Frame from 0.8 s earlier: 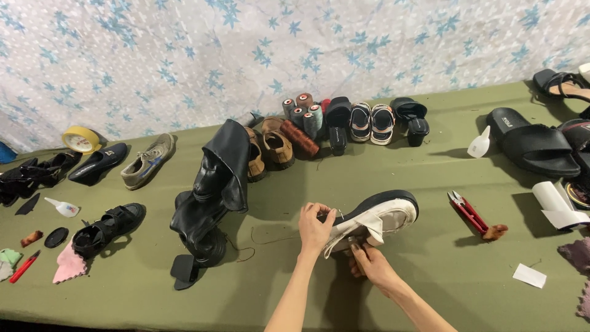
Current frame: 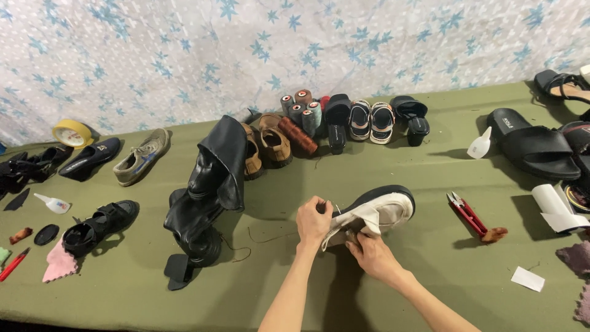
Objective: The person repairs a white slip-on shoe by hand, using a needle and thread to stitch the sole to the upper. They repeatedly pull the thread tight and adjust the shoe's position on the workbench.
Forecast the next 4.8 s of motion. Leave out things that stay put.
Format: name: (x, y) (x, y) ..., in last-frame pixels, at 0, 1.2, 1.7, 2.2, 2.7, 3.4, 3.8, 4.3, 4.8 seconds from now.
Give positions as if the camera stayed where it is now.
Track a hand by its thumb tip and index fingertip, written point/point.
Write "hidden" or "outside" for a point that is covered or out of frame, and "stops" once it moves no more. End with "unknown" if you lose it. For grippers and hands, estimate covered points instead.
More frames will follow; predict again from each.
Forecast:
white slip-on shoe with black sole: (369, 216) (368, 208) (368, 206) (366, 205) (366, 204) (368, 209) (370, 217) stops
left hand: (327, 203)/(324, 211) (324, 196)/(320, 200) (322, 193)/(319, 199) (320, 194)/(313, 203) (319, 194)/(314, 202) (318, 197)/(317, 207) (319, 201)/(320, 210) (318, 201)/(319, 210) (314, 197)/(318, 206)
right hand: (350, 244)/(361, 251) (347, 239)/(359, 243) (348, 235)/(361, 236) (344, 230)/(353, 243) (345, 227)/(351, 241) (347, 240)/(354, 250) (353, 251)/(360, 258) (353, 249)/(362, 256) (354, 254)/(364, 254)

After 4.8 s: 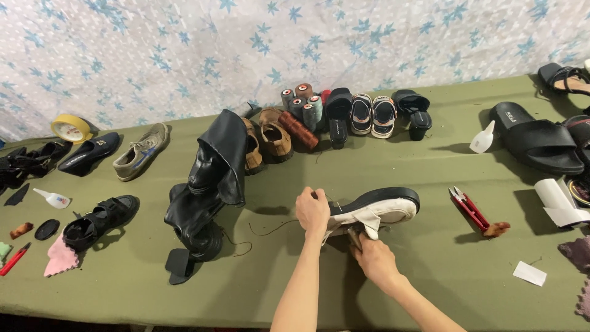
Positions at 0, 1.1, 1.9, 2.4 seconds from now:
wooden-handled stitching awl: (355, 240) (346, 247) (346, 249) (355, 244)
right hand: (354, 248)/(364, 249) (343, 240)/(348, 255) (347, 248)/(342, 254) (357, 253)/(363, 253)

